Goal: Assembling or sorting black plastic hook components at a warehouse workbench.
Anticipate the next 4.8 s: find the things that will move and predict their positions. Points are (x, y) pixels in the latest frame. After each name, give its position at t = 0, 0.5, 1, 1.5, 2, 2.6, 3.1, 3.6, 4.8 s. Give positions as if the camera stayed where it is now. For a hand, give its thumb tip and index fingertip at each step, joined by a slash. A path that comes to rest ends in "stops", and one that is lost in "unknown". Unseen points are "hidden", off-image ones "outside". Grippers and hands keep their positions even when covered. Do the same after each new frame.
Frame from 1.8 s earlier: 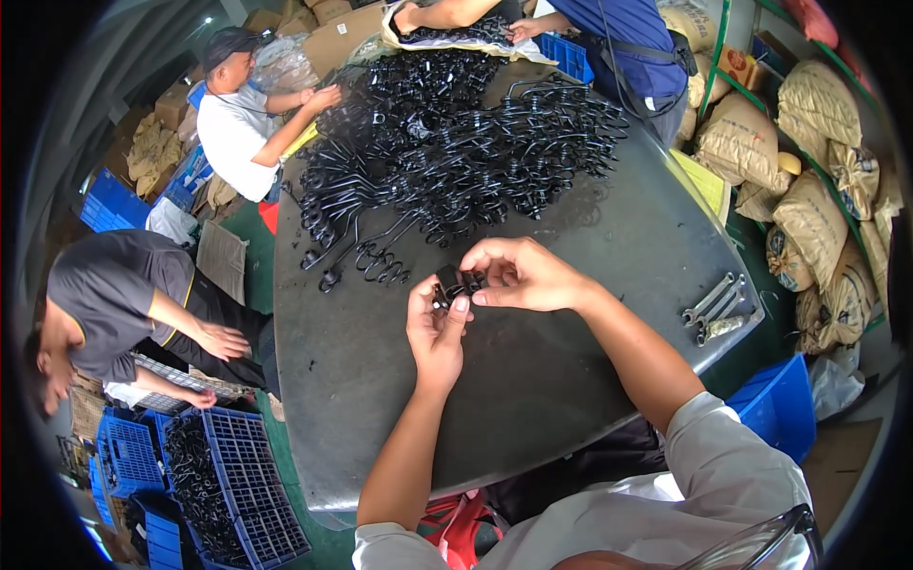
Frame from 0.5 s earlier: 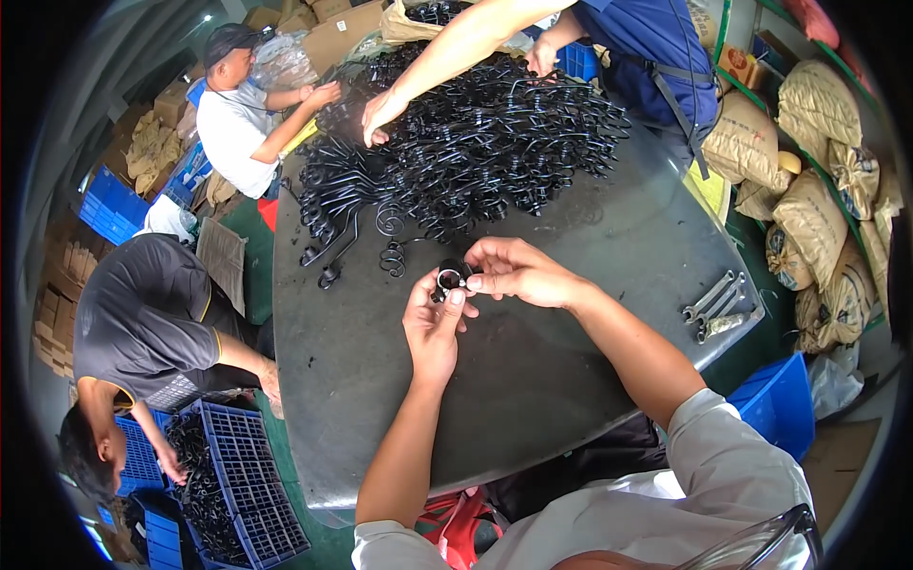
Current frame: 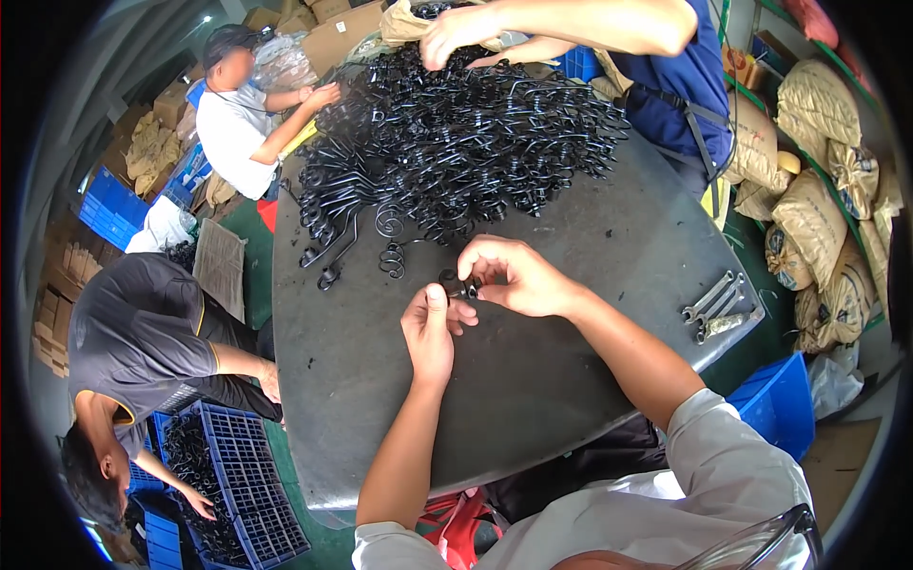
black plastic clamp with bolt: (449, 285) (446, 283) (450, 283) (461, 294) (459, 282) (458, 279) (438, 282) (426, 334) (453, 347)
black plastic clamp with bolt: (469, 285) (468, 285) (473, 274) (482, 284) (483, 276) (481, 273) (470, 278) (472, 323) hidden
left hand: (433, 286)/(454, 288) (437, 289)/(447, 274) (457, 292)/(450, 277) (452, 293)/(460, 318) (468, 296)/(450, 274) (463, 294)/(449, 297) (438, 295)/(431, 287) (447, 360)/(389, 307) (488, 363)/(444, 317)
right hand: (482, 296)/(462, 275) (462, 277)/(459, 283) (468, 295)/(458, 277) (476, 308)/(461, 283) (479, 302)/(473, 272) (478, 299)/(474, 268) (450, 305)/(459, 270) (452, 326)/(441, 299) (468, 348)/(471, 346)

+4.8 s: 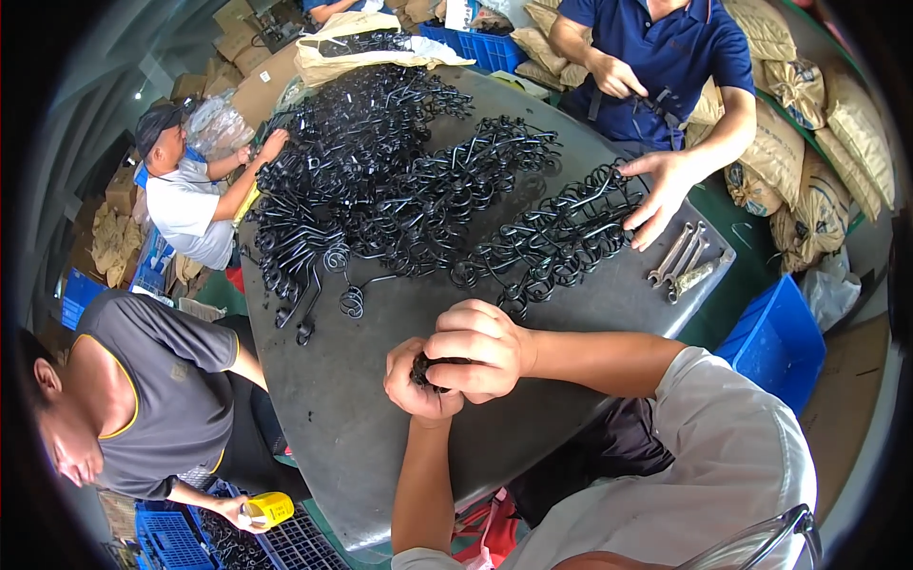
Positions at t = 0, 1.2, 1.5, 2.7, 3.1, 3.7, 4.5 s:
black plastic clamp with bolt: (425, 373) (402, 350) (474, 335) (405, 371) (427, 364) (496, 370) hidden
black plastic clamp with bolt: hidden (438, 335) (542, 169) hidden (622, 103) (622, 103) hidden
small bunch of black spiral hooks: (599, 199) (599, 199) (599, 199) (599, 199) (604, 195) (610, 189) (602, 225)
left hand: (463, 379)/(412, 346) (397, 371)/(405, 328) (492, 336)/(471, 310) (367, 343)/(401, 332) (394, 340)/(416, 323) (540, 362)/(511, 291) (600, 262)/(583, 242)
right hand: (439, 371)/(438, 370) (437, 341)/(407, 320) (537, 168)/(527, 135) (574, 247)/(566, 219) (638, 220)/(607, 166) (650, 207)/(622, 164) (621, 236)/(592, 182)

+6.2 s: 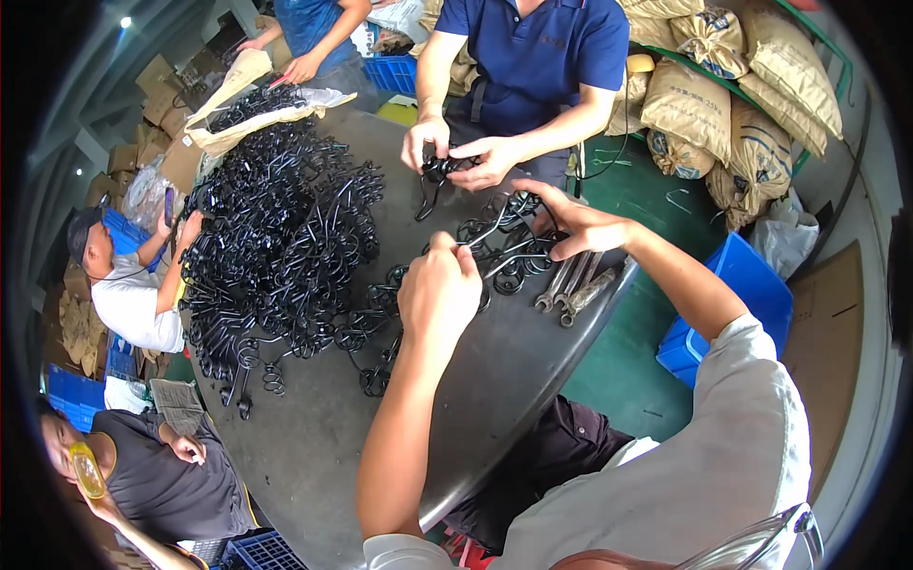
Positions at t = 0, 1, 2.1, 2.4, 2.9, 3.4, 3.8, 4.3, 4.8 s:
small bunch of black spiral hooks: (498, 228) (503, 224) (481, 218) (472, 224) (467, 223) (466, 219) (453, 219) (449, 216) (464, 217)
left hand: (470, 262)/(454, 261) (467, 233)/(459, 250) (455, 296)/(448, 305) (446, 303)/(439, 306) (458, 303)/(449, 304) (456, 296)/(448, 300) (452, 296)/(443, 301) (450, 292)/(443, 300) (457, 296)/(448, 302)
right hand: (552, 258)/(517, 187) (535, 219)/(540, 227) (495, 186)/(484, 158) (489, 182)/(486, 154) (481, 167)/(479, 144) (456, 190)/(436, 176) (434, 191)/(416, 184) (450, 169)/(423, 159) (493, 178)/(463, 151)

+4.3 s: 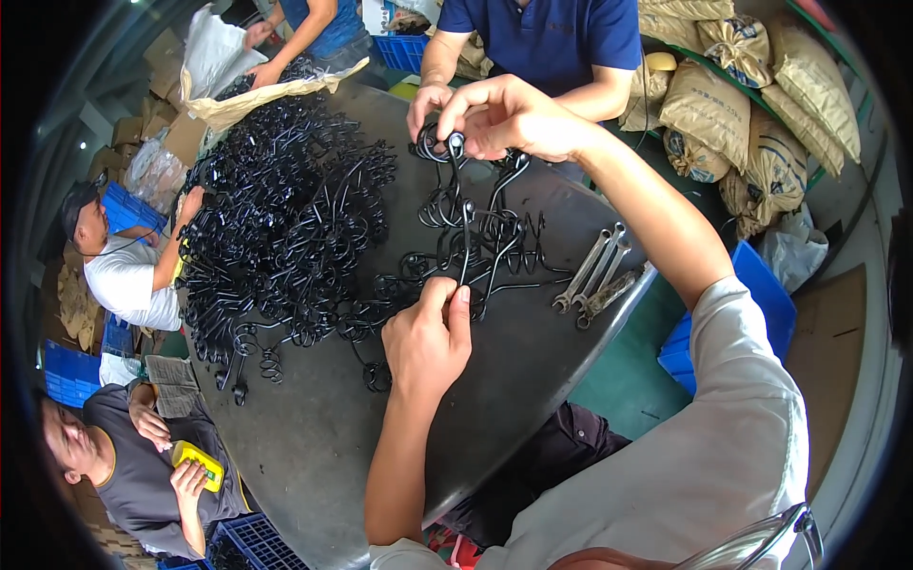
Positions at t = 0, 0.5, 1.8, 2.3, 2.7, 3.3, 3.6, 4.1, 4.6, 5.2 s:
black plastic clamp with bolt: hidden hidden (392, 379) (375, 405) (365, 422) (361, 423) stops
small bunch of black spiral hooks: (468, 211) (485, 213) (471, 157) stops
left hand: (461, 289)/(453, 297) (468, 294)/(458, 299) (401, 345)/(397, 349) (370, 399)/(359, 397) (374, 395)/(369, 398) (372, 394)/(368, 399) (371, 394)/(368, 398) (371, 394)/(367, 398) (372, 395)/(369, 400) (365, 399)/(366, 400)
right hand: (468, 158)/(440, 145) (514, 171)/(484, 140) (538, 310)/(520, 317) (375, 451)/(364, 451) (396, 453)/(390, 451) (395, 451)/(393, 443) (394, 453)/(390, 445) (391, 456)/(389, 445) stops

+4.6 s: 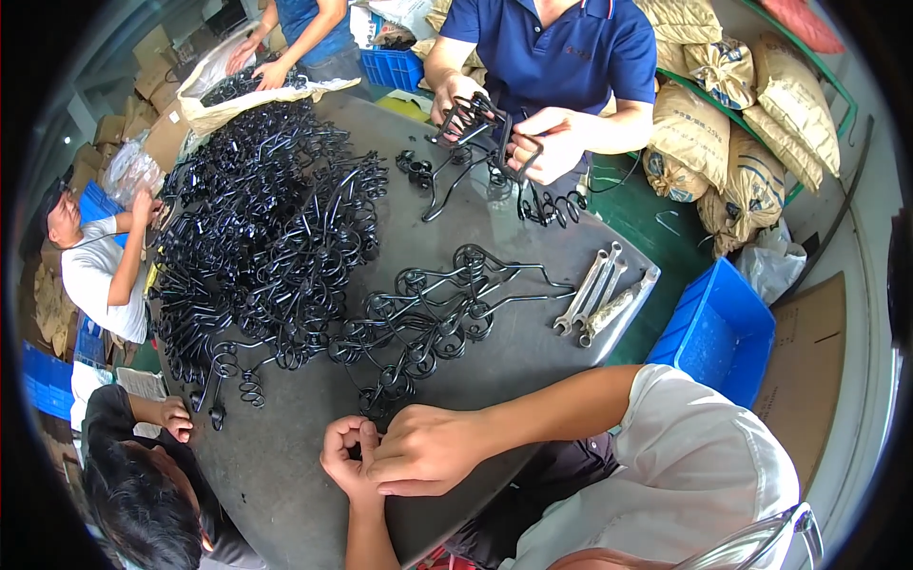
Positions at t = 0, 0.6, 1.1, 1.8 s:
black plastic clamp with bolt: (355, 450) (352, 455) (350, 456) (375, 464)
left hand: (366, 420)/(363, 425) (359, 425)/(360, 426) (356, 424)/(355, 425) (346, 431)/(350, 430)
right hand: (390, 490)/(393, 473) (389, 487)/(391, 473) (390, 488)/(390, 473) (384, 479)/(383, 458)

